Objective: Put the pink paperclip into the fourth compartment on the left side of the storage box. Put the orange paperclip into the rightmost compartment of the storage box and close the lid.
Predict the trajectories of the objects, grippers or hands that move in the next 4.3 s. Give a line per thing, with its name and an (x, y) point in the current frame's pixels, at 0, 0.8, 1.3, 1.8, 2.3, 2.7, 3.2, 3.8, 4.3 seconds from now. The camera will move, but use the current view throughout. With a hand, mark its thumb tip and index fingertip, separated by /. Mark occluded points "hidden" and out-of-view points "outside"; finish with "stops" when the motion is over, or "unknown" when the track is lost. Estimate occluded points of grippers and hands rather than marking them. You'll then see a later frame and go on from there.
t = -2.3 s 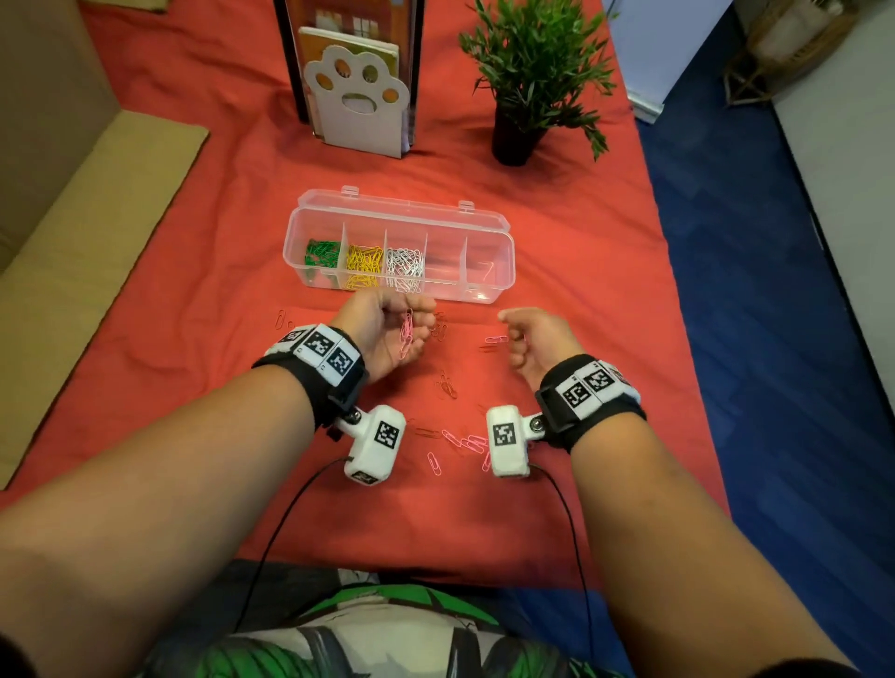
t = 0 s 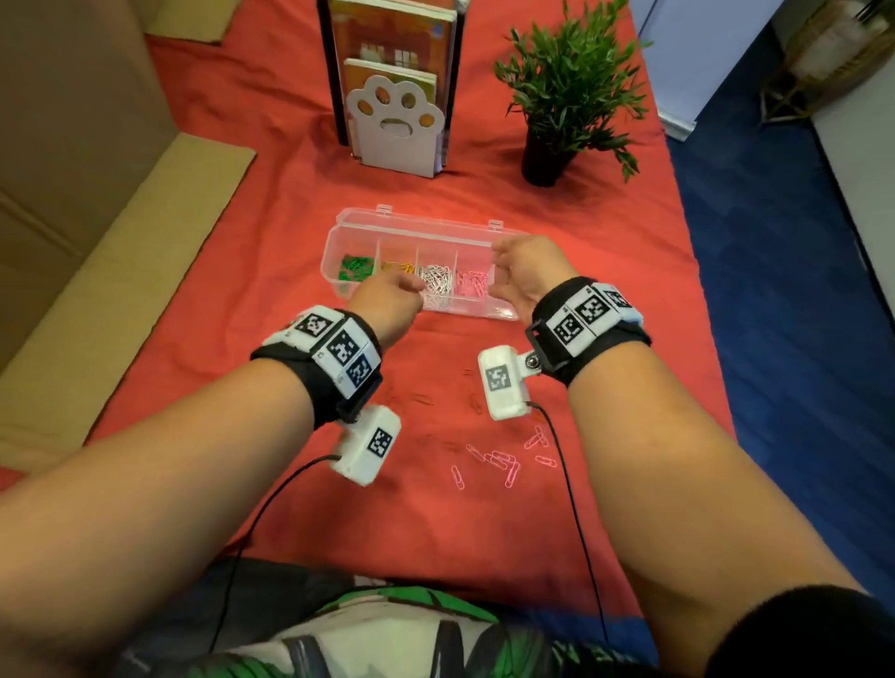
small bunch of pink paperclips: (499, 460) (499, 460) (499, 460) (499, 460) (499, 460) (468, 456) (470, 446) (501, 430) (523, 418)
small bunch of pink paperclips: (536, 439) (536, 439) (538, 439) (534, 449) (530, 459) (540, 448) (554, 434) (564, 442) (572, 448)
left hand: (416, 299)/(426, 289) (468, 487)/(473, 470) (457, 476)/(458, 466) (452, 436)/(468, 435) (467, 436)/(479, 444) (464, 452)/(452, 446) (464, 432)/(476, 436) (544, 433)/(538, 419) (522, 414)/(525, 418)
right hand: (494, 260)/(491, 246) (513, 480)/(527, 487) (539, 480)/(534, 457) (547, 462)/(538, 442) (530, 452)/(530, 441) (507, 461)/(501, 446) (557, 445)/(554, 434) (564, 462)/(569, 445) (574, 444)/(564, 430)

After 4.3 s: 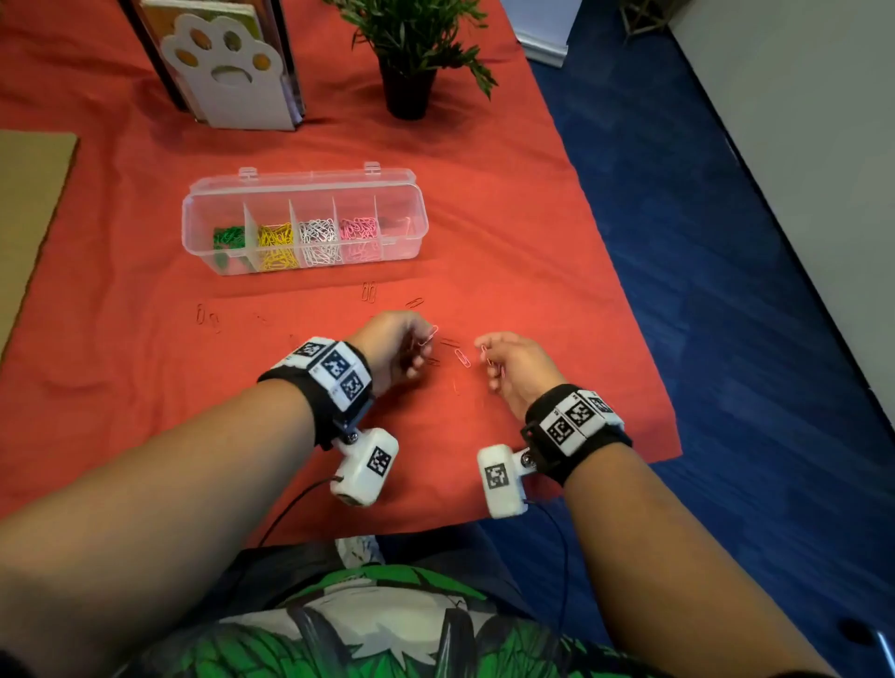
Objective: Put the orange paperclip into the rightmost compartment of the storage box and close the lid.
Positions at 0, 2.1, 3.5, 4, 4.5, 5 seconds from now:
left hand: (427, 338)/(430, 340) (300, 171)/(300, 170) (349, 390)/(359, 383) (283, 359)/(289, 350) (345, 396)/(341, 392) (304, 358)/(300, 343)
right hand: (488, 356)/(475, 346) (373, 182)/(366, 185) (452, 379)/(456, 360) (406, 343)/(396, 339) (404, 392)/(399, 374) (398, 333)/(391, 331)

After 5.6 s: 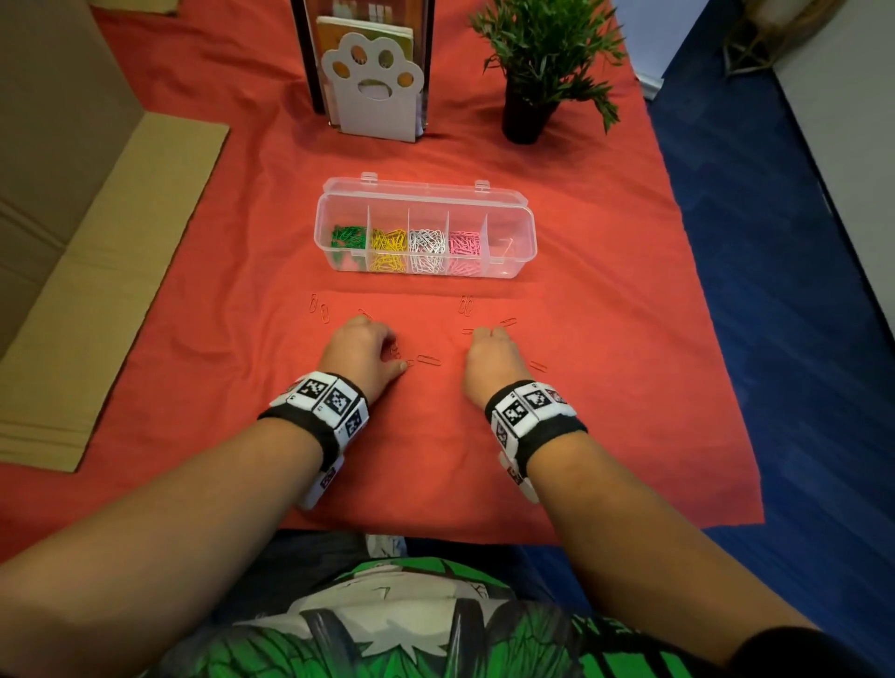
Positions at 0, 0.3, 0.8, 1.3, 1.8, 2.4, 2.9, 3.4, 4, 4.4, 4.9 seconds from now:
bunch of orange paperclips: (492, 366) (501, 370) hidden hidden hidden (526, 390) (486, 368) (446, 347) hidden hidden hidden
bunch of orange paperclips: (390, 350) hidden hidden hidden hidden hidden hidden hidden (270, 328) (327, 302) (398, 271)
left hand: (406, 358)/(394, 333) (394, 347)/(398, 336) (412, 319)/(408, 343) (424, 357)/(417, 359) (389, 321)/(394, 335) (397, 349)/(395, 347) (338, 292)/(345, 310) (326, 310)/(320, 313) (272, 305)/(286, 313) (327, 325)/(316, 322) (321, 321)/(319, 326)
right hand: (480, 353)/(479, 341) (497, 349)/(487, 342) (490, 358)/(507, 368) (499, 371)/(498, 368) (484, 408)/(494, 398) (511, 371)/(510, 366) (501, 378)/(497, 366) (421, 325)/(417, 324) (380, 319)/(373, 298) (374, 307)/(372, 296) (382, 313)/(383, 316)

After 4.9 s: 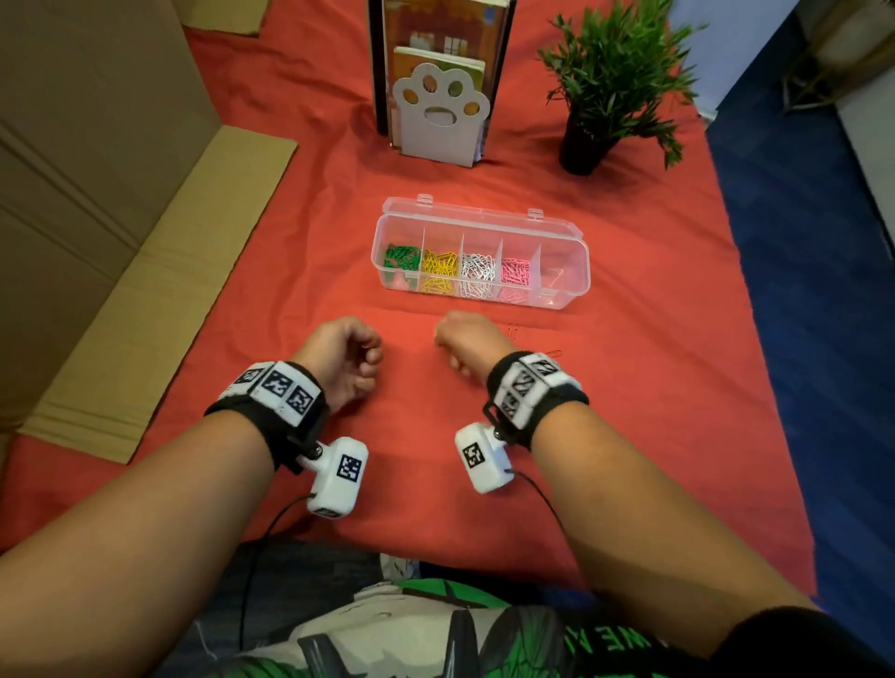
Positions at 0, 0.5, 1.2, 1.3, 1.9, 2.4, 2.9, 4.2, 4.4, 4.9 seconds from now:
clear plastic storage box with hinged lid: (481, 254) (481, 254) (481, 254) (481, 254) (481, 254) (481, 254) (481, 254) (481, 254) (479, 256) (461, 262)
bunch of orange paperclips: hidden (585, 359) (541, 282) stops
bunch of orange paperclips: (454, 300) (525, 275) hidden hidden hidden hidden hidden hidden hidden hidden
left hand: (373, 340)/(372, 345) (538, 260)/(549, 261) (506, 290)/(519, 285) (500, 319)/(509, 317) (518, 359)/(522, 354) (492, 333)/(505, 326) (523, 335)/(508, 329) (390, 252)/(391, 220) (379, 272)/(380, 230) (362, 271)/(359, 233)
right hand: (433, 337)/(433, 340) (597, 331)/(592, 328) (600, 255)/(575, 227) (600, 258)/(583, 232) (595, 397)/(581, 382) (549, 353)/(554, 341) (548, 367)/(556, 352) (565, 332)/(564, 336) (565, 366)/(558, 353) (565, 268)/(561, 272)

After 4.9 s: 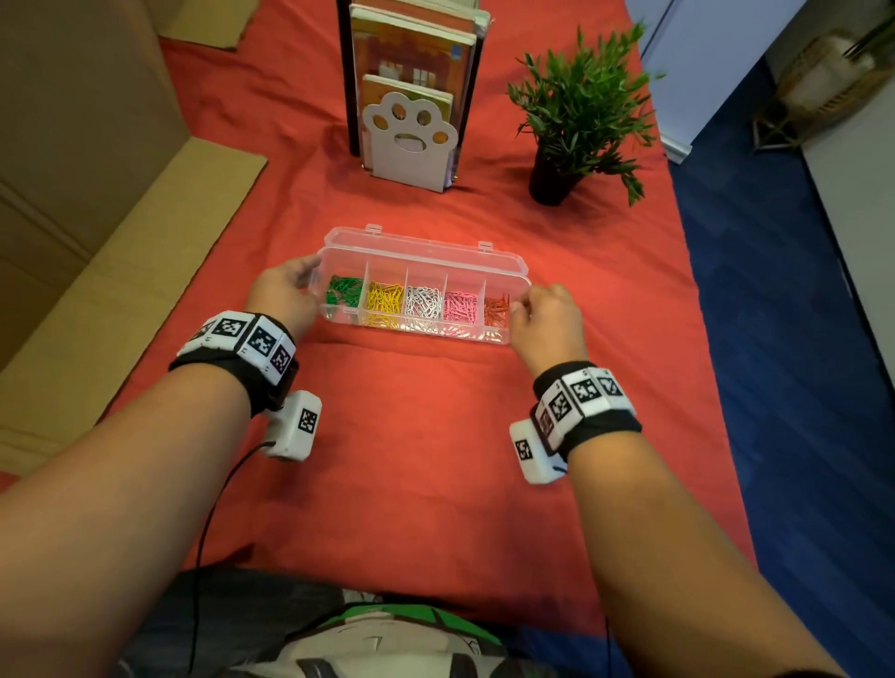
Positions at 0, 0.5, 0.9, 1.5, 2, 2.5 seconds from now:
left hand: (320, 294)/(320, 255) (317, 290)/(319, 256) (305, 283)/(300, 248) (337, 289)/(322, 261) (338, 291)/(322, 265) (336, 286)/(317, 255)
right hand: (522, 301)/(520, 304) (530, 293)/(547, 253) (562, 287)/(540, 266) (518, 344)/(498, 291) (352, 312)/(381, 257) (358, 311)/(380, 259)

